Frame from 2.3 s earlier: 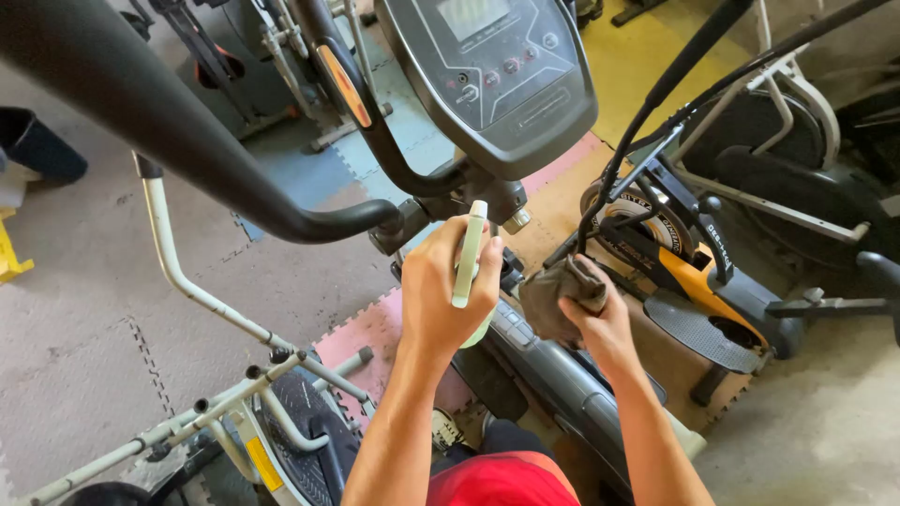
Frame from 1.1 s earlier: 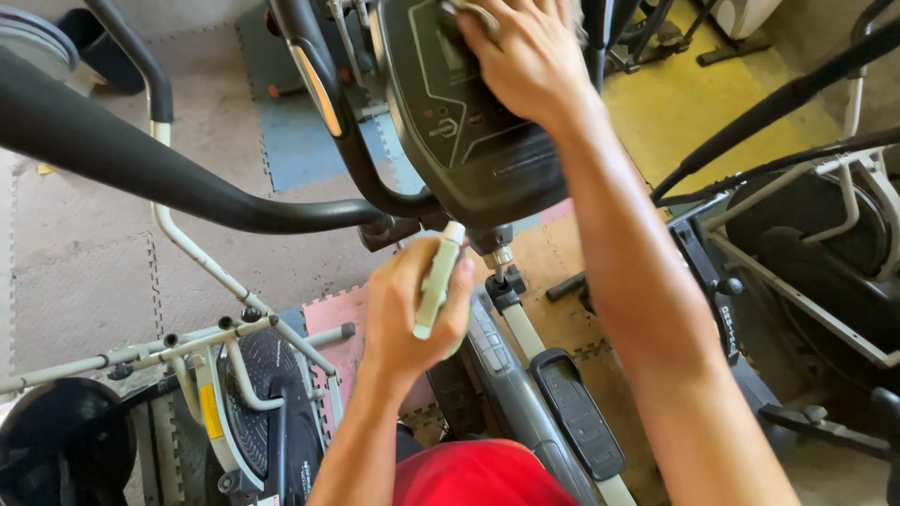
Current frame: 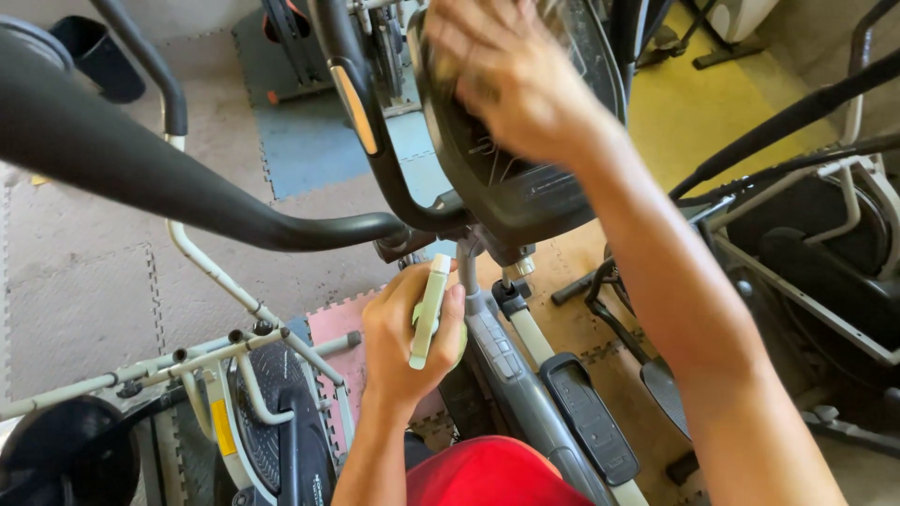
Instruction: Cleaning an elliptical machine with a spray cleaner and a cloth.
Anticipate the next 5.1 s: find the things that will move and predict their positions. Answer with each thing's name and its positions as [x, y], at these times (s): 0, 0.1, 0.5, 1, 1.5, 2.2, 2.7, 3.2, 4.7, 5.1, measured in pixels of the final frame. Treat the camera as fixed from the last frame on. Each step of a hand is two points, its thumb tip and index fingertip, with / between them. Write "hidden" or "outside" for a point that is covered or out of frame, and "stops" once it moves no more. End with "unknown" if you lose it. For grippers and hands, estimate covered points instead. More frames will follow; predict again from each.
pale green spray bottle: [430, 318] [434, 318] [439, 317] [433, 318] [444, 312] [332, 322] [263, 350] [211, 346] [280, 304] [332, 308]
dirty brown cloth: [471, 42] [490, 65] [547, 197] [524, 32] [585, 191] [494, 47] [422, 55] [248, 40] [417, 220] [367, 185]
left hand: [454, 286]/[452, 276] [457, 286]/[455, 278] [463, 287]/[459, 267] [459, 289]/[455, 268] [466, 281]/[465, 265] [351, 287]/[349, 271] [286, 315]/[269, 281] [245, 314]/[234, 280] [306, 277]/[304, 250] [356, 284]/[352, 254]
right hand: [468, 83]/[445, 30] [463, 124]/[428, 64] [519, 256]/[493, 202] [522, 30]/[526, 19] [575, 222]/[575, 175] [468, 65]/[459, 35] [425, 60]/[416, 19] [245, 97]/[216, 40] [410, 254]/[391, 221] [365, 215]/[366, 169]

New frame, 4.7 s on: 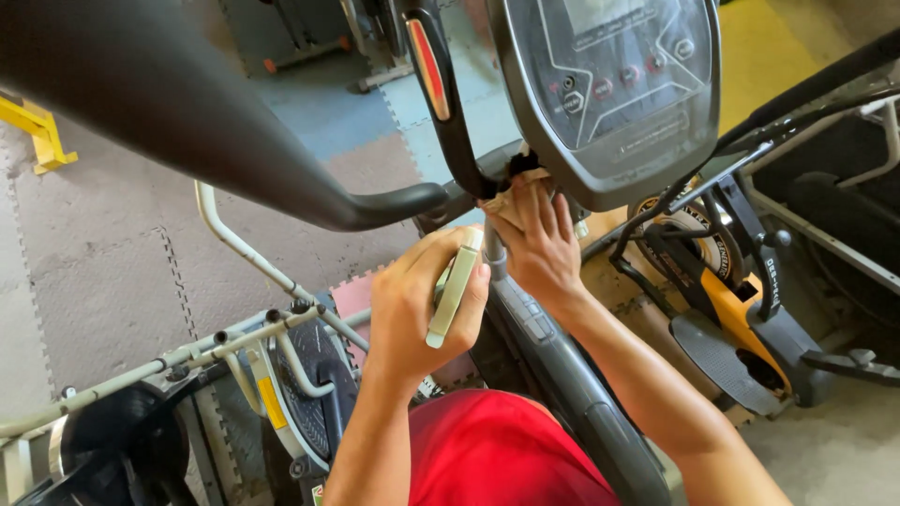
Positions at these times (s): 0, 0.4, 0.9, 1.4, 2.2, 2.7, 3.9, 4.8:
pale green spray bottle: [453, 292] [499, 293] [543, 292] [572, 289] [577, 303] [596, 304] [571, 287] [555, 311]
dirty brown cloth: [512, 200] [468, 166] [563, 200] [596, 190] hidden hidden [575, 191] [551, 190]
left hand: [476, 264]/[473, 237] [520, 268]/[515, 237] [560, 268]/[556, 243] [592, 269]/[585, 244] [597, 280]/[589, 254] [616, 281]/[609, 256] [590, 270]/[580, 248] [571, 294]/[565, 275]
right hand: [504, 235]/[486, 202] [465, 197]/[468, 150] [570, 219]/[552, 185] [596, 180]/[616, 145] [574, 171]/[576, 155] [585, 159]/[581, 149] [575, 188]/[578, 168] [551, 218]/[538, 200]

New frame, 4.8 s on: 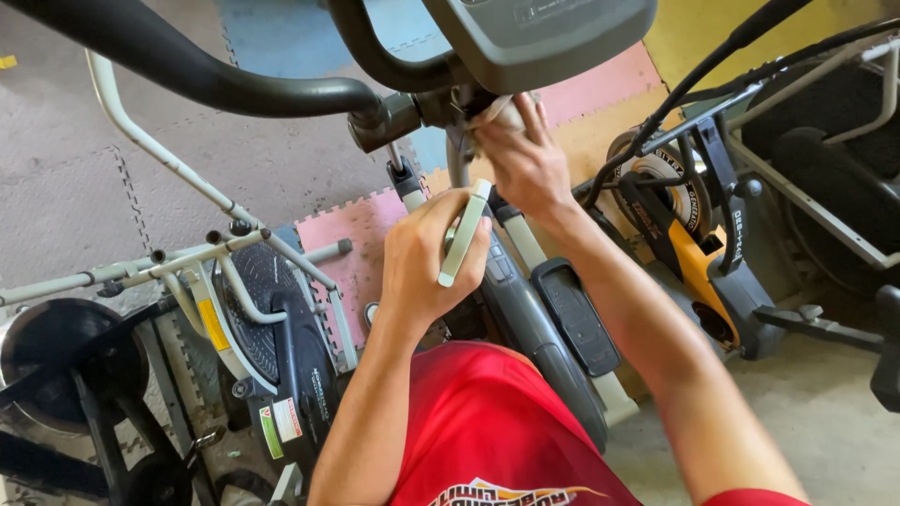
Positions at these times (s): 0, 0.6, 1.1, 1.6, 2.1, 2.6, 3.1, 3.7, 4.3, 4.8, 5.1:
pale green spray bottle: [464, 238] [453, 233] [446, 237] [410, 244] [465, 234] [483, 224] [452, 226] [450, 224] [457, 216] [455, 215] [422, 214]
dirty brown cloth: [495, 118] [526, 123] [500, 102] [450, 103] [525, 157] [554, 157] [520, 141] [522, 149] [536, 118] [536, 114] [513, 137]
left hand: [480, 220]/[478, 200] [472, 219]/[471, 194] [465, 222]/[461, 196] [429, 228]/[424, 205] [481, 217]/[479, 201] [498, 211]/[493, 201] [469, 209]/[463, 193] [464, 210]/[457, 190] [473, 201]/[466, 185] [470, 199]/[464, 185] [434, 195]/[431, 186]
right hand: [495, 150]/[481, 129] [541, 103]/[514, 115] [480, 132]/[473, 106] [467, 162]/[470, 140] [530, 173]/[522, 152] [565, 155]/[568, 141] [532, 129]/[525, 121] [516, 159]/[524, 143] [541, 114]/[538, 103] [518, 135]/[524, 116] [502, 171]/[496, 157]

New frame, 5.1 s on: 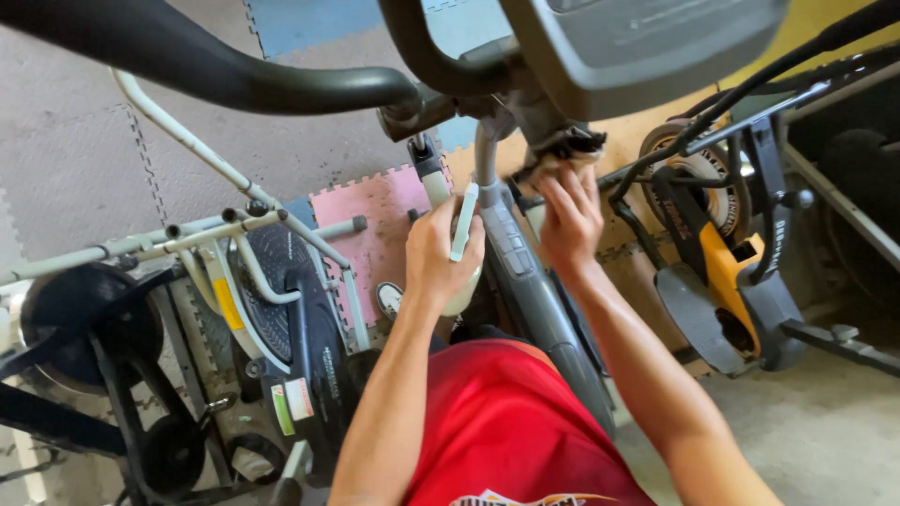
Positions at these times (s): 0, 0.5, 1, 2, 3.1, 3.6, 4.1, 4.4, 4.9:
pale green spray bottle: [463, 236] [406, 228] [395, 224] [410, 215] [416, 205] [397, 191] [371, 199] [379, 201] [410, 232]
dirty brown cloth: [565, 155] [464, 120] [428, 79] [474, 135] [445, 103] [439, 91] [425, 96] [417, 99] [493, 122]
left hand: [477, 218]/[474, 206] [420, 207]/[419, 191] [408, 203]/[408, 187] [425, 197]/[423, 180] [427, 189]/[424, 173] [406, 173]/[401, 160] [382, 182]/[376, 168] [389, 189]/[387, 176] [424, 221]/[421, 204]
right hand: [548, 190]/[544, 176] [466, 152]/[454, 124] [443, 81]/[439, 36] [493, 167]/[479, 138] [452, 132]/[446, 97] [420, 119]/[416, 78] [418, 90]/[414, 85] [432, 112]/[418, 89] [493, 153]/[483, 132]

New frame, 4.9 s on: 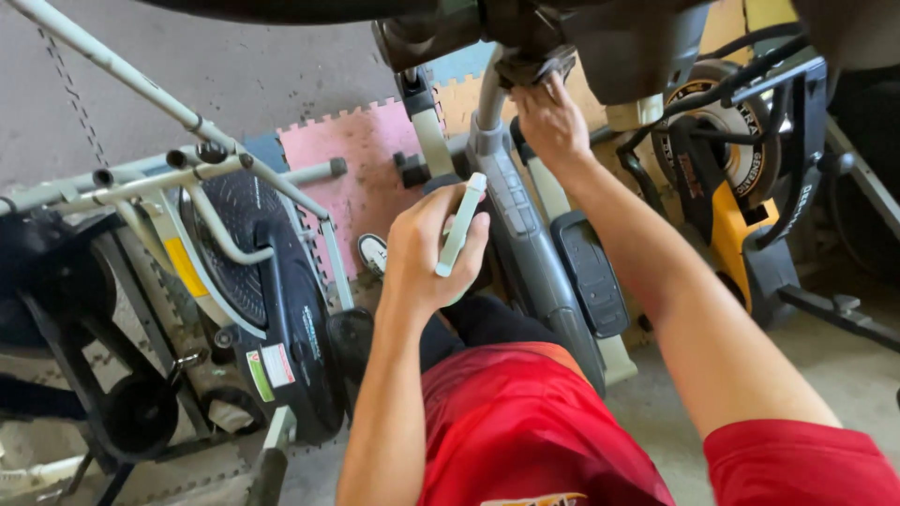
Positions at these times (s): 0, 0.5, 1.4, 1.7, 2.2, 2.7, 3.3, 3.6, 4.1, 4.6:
pale green spray bottle: [460, 231] [499, 244] [471, 277] [440, 275] [420, 321] [363, 356] [296, 417] [299, 436] [288, 498] outside
dirty brown cloth: [534, 66] [536, 61] [535, 67] [510, 154] [399, 61] [311, 47] outside [195, 127] [401, 83] hidden
left hand: [480, 217]/[476, 191] [521, 229]/[517, 206] [492, 264]/[484, 236] [450, 241]/[444, 234] [437, 283]/[417, 250] [379, 320]/[353, 283] [318, 386]/[294, 349] [317, 403]/[298, 362] [301, 465]/[304, 441] outside
right hand: [530, 107]/[520, 79] [548, 102]/[536, 72] [525, 107]/[518, 74] [538, 149]/[521, 124] [441, 84]/[423, 17] [335, 94]/[312, 27] outside unknown

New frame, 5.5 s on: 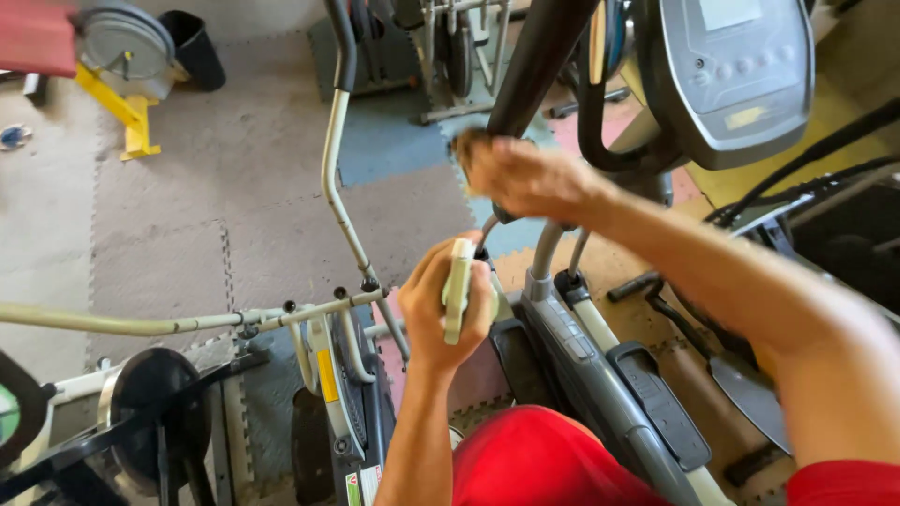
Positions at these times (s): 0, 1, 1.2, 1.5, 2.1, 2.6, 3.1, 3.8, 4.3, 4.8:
pale green spray bottle: [460, 292] [459, 288] [459, 287] [459, 285] [454, 278] [489, 262] [543, 260] [567, 229] [577, 213] [564, 207]
dirty brown cloth: [471, 152] [481, 158] [499, 64] [501, 28] [515, 58] [623, 45] [614, 57] [577, 137] [538, 137] [542, 152]
left hand: [475, 266]/[474, 246] [480, 262]/[479, 241] [476, 262]/[477, 237] [477, 257]/[477, 236] [470, 250]/[469, 229] [512, 232]/[510, 208] [563, 234]/[563, 206] [579, 203]/[579, 185] [590, 193]/[583, 176] [574, 188]/[565, 177]
right hand: [488, 156]/[483, 150] [510, 184]/[505, 171] [516, 73]/[499, 59] [544, 69]/[533, 48] [534, 94]/[511, 58] [591, 89]/[582, 67] [626, 59]/[606, 82] [573, 159]/[575, 134] [537, 163]/[540, 139] [542, 163]/[544, 143]

